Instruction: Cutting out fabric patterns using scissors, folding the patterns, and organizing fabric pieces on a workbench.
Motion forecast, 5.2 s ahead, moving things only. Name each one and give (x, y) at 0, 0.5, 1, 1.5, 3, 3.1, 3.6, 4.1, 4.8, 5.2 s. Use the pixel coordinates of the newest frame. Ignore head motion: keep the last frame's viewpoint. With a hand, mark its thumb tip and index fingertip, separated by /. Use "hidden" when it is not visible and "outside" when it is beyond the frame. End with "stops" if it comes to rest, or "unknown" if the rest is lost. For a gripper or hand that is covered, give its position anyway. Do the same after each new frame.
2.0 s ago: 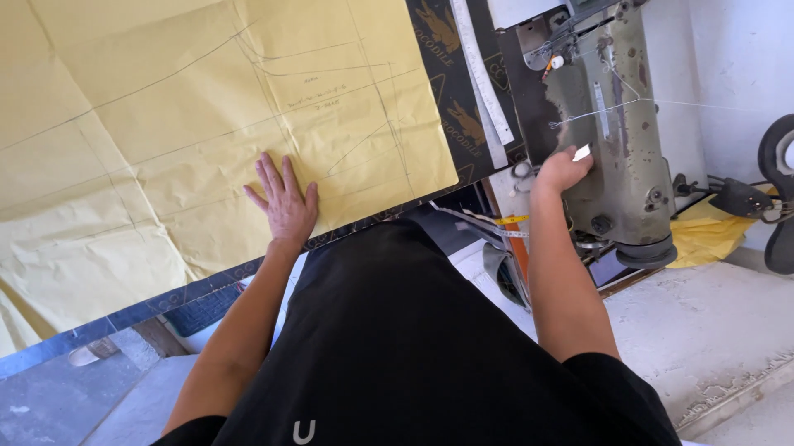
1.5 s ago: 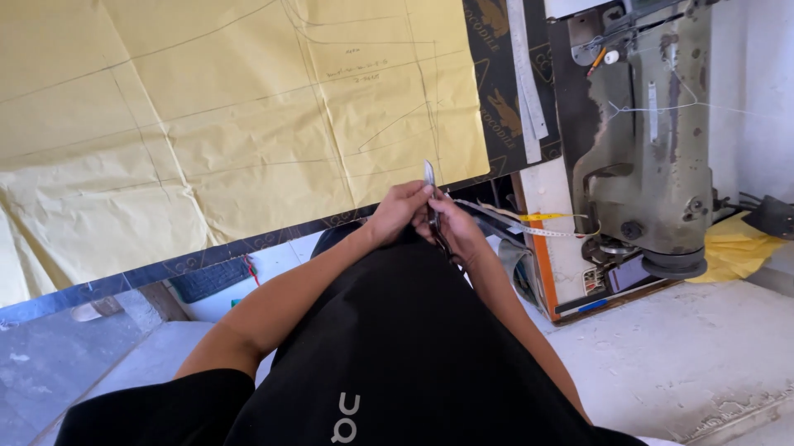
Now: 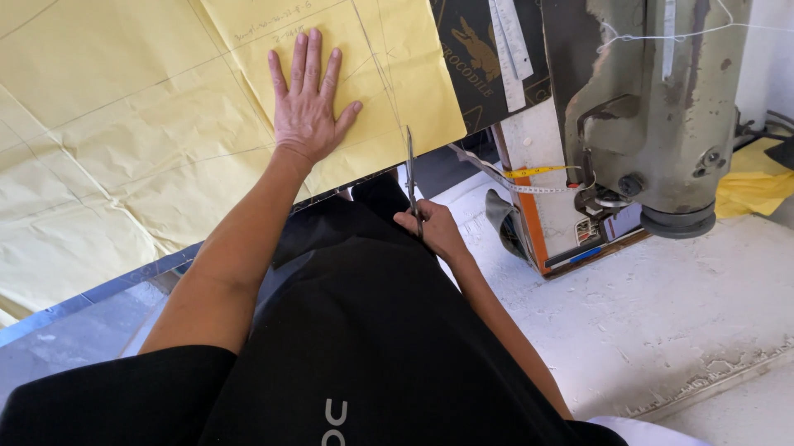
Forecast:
metal tailor's scissors: (413, 186) (411, 181) (410, 180) (408, 175) (399, 124) (399, 122) (404, 101) (398, 77) (385, 39) (387, 28)
large yellow pattern paper: (198, 118) (197, 117) (193, 114) (192, 116) (192, 104) (191, 104) (185, 105) (191, 104) (185, 98) (188, 87)
left hand: (364, 101)/(340, 44) (362, 98)/(339, 44) (362, 100)/(339, 44) (362, 99)/(339, 45) (357, 96)/(336, 43) (357, 95)/(336, 42) (355, 94)/(336, 41) (350, 92)/(335, 39) (350, 93)/(335, 41) (365, 66)/(340, 25)
right hand: (395, 216)/(408, 224) (393, 213)/(424, 224) (394, 213)/(419, 226) (393, 206)/(419, 225) (378, 154)/(400, 180) (377, 153)/(401, 179) (391, 136)/(410, 161) (384, 117)/(409, 139) (363, 76)/(390, 100) (381, 75)/(409, 99)

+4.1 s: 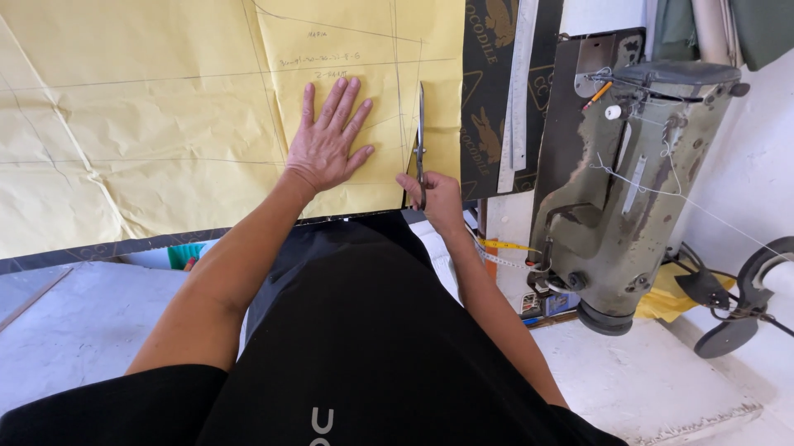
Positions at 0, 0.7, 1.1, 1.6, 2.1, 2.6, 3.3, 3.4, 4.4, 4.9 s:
metal tailor's scissors: (421, 147) (418, 112) (426, 110) (472, 55) (468, 45) (470, 49) (406, 74) (403, 71) (400, 67) (421, 47)
large yellow pattern paper: (223, 118) (218, 110) (225, 100) (253, 116) (263, 122) (249, 105) (223, 84) (221, 82) (218, 83) (213, 76)
left hand: (375, 147)/(373, 96) (374, 146)/(372, 97) (392, 125)/(381, 86) (420, 110)/(398, 89) (420, 108)/(398, 88) (406, 104)/(394, 98) (375, 100)/(376, 99) (376, 100)/(379, 98) (371, 97)/(375, 98) (378, 101)/(379, 104)
right hand: (399, 177)/(414, 201) (391, 137)/(407, 162) (410, 146)/(427, 172) (488, 96)/(511, 87) (493, 79)/(517, 66) (491, 87)/(522, 79) (387, 111)/(402, 133) (381, 106)/(397, 131) (378, 101)/(394, 125) (427, 87)/(447, 112)

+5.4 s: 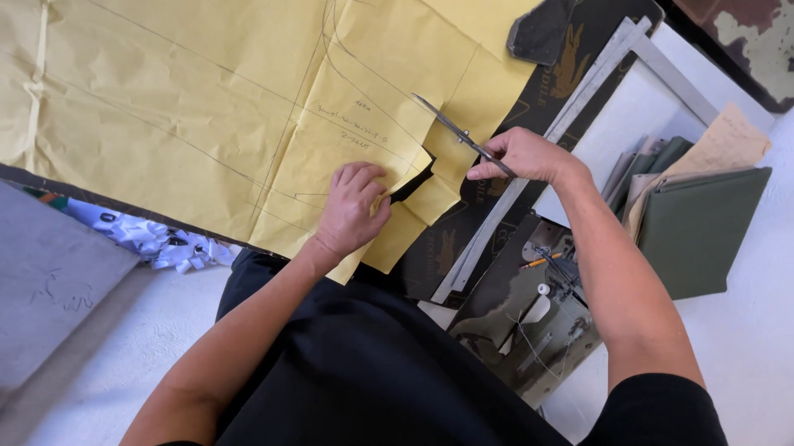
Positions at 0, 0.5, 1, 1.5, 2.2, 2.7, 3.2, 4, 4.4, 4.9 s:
metal tailor's scissors: (464, 136) (460, 128) (443, 125) (431, 116) (396, 88) (375, 75) (363, 78) (331, 64) (321, 59) (312, 35)
large yellow pattern paper: (248, 105) (228, 60) (249, 78) (230, 78) (209, 53) (178, 27) (180, 9) (179, 5) outside outside
left hand: (388, 198)/(383, 195) (386, 198)/(383, 191) (374, 204)/(369, 197) (340, 196)/(332, 195) (286, 189)/(276, 193) (237, 160)/(232, 156) (201, 147)/(206, 147) (197, 149)/(204, 143) (197, 152)/(204, 146) (195, 155)/(197, 149)
right hand: (468, 179)/(486, 177) (472, 170)/(490, 165) (453, 166)/(478, 165) (438, 156)/(467, 156) (406, 132)/(433, 132) (379, 122)/(408, 127) (353, 124)/(381, 137) (303, 96)/(321, 126) (290, 82)/(297, 116) (275, 50)/(285, 91)

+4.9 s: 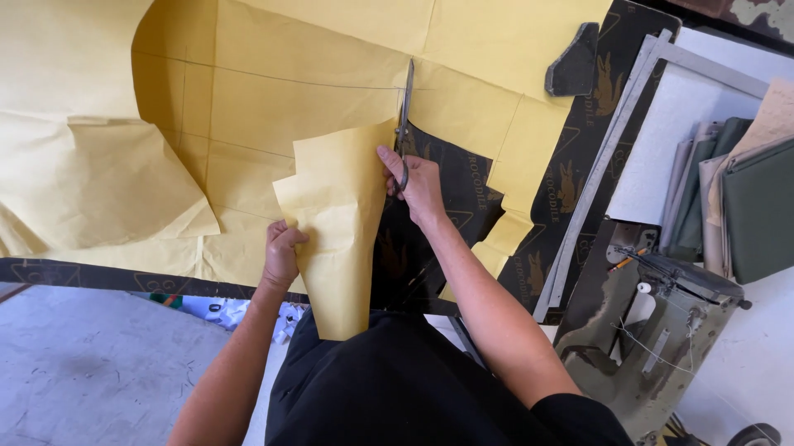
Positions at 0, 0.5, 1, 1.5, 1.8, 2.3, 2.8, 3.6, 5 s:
metal tailor's scissors: (402, 129) (399, 125) (421, 127) (424, 194) (439, 209) (479, 126) (491, 115) (460, 65) (429, 61)
large yellow pattern paper: (273, 118) (265, 113) (254, 127) (213, 123) (245, 114) (307, 116) (307, 122) (315, 127) (314, 141)
left hand: (300, 238)/(301, 233) (294, 238)/(291, 234) (363, 209)/(359, 188) outside (239, 70)/(222, 62) (403, 155)/(436, 174) (383, 115)/(326, 75) (382, 118)/(323, 78) (381, 122)/(326, 82)
right hand: (379, 148)/(385, 174) (373, 143)/(377, 168) (423, 166)/(430, 193) (402, 228)/(412, 240) (423, 243)/(434, 252) (481, 157)/(499, 166) (500, 147)/(522, 151) (484, 91)/(509, 77) (455, 92)/(483, 58)

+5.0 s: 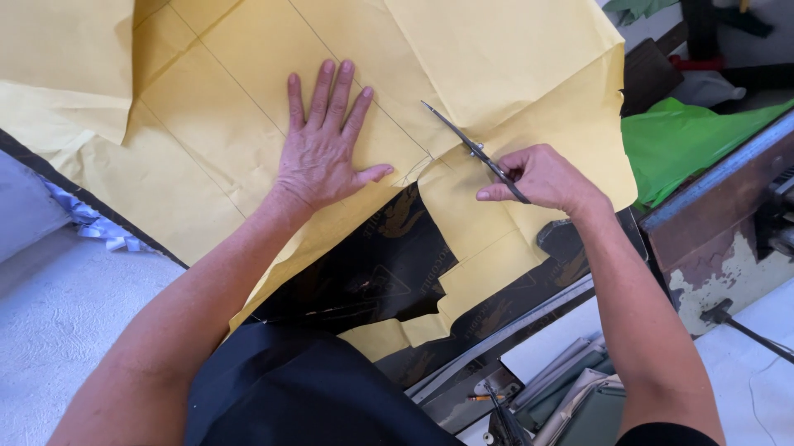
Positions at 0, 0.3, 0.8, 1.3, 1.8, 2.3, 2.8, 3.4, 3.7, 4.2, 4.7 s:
metal tailor's scissors: (476, 151) (472, 148) (450, 127) (427, 106) (393, 79) (394, 96) (399, 109) (369, 80) (366, 71) (326, 31) (340, 59)
large yellow pattern paper: (316, 130) (307, 130) (292, 122) (279, 112) (270, 96) (265, 41) (229, 42) (185, 44) (177, 32) (170, 17) outside
left hand: (397, 170)/(373, 84) (394, 169)/(367, 80) (392, 168)/(357, 75) (390, 170)/(356, 80) (389, 170)/(355, 82) outside unknown
right hand: (477, 196)/(520, 191) (475, 192)/(521, 186) (447, 175)/(499, 168) (426, 156)/(458, 158) (393, 134)/(433, 141) (396, 141)/(432, 146) (395, 159)/(424, 162) (363, 134)/(404, 138) (361, 124)/(398, 128) (324, 91)/(366, 97) (314, 82)/(357, 90)

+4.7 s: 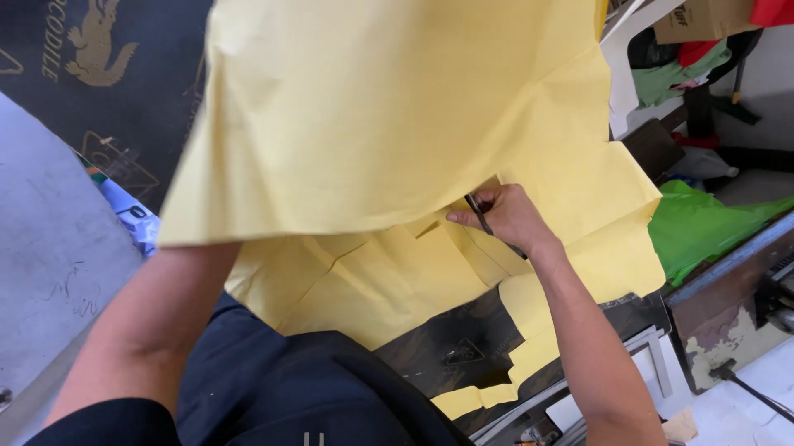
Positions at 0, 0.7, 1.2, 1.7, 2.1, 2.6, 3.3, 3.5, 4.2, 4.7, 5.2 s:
metal tailor's scissors: (474, 204) (459, 181) (445, 160) (430, 134) (419, 112) (394, 75) (367, 26) (360, 10) outside outside outside
large yellow pattern paper: (397, 167) (349, 165) (329, 154) (324, 135) (314, 118) (297, 94) (285, 78) (288, 73) (288, 56) (287, 58) (279, 59)
left hand: (322, 133)/(332, 90) (335, 87)/outside (331, 91)/outside (330, 88)/outside (326, 81)/outside (322, 77)/outside (324, 80)/outside (323, 80)/outside (319, 77)/outside (317, 79)/outside (316, 76)/outside
right hand: (453, 219)/(484, 226) (448, 222)/(498, 215) (433, 204)/(484, 201) (418, 181)/(471, 177) (407, 159)/(463, 153) (385, 128)/(440, 122) (358, 82)/(396, 96) (350, 69)/(392, 84) (317, 25)/(360, 42) (313, 20)/(354, 38) outside/(326, 7)

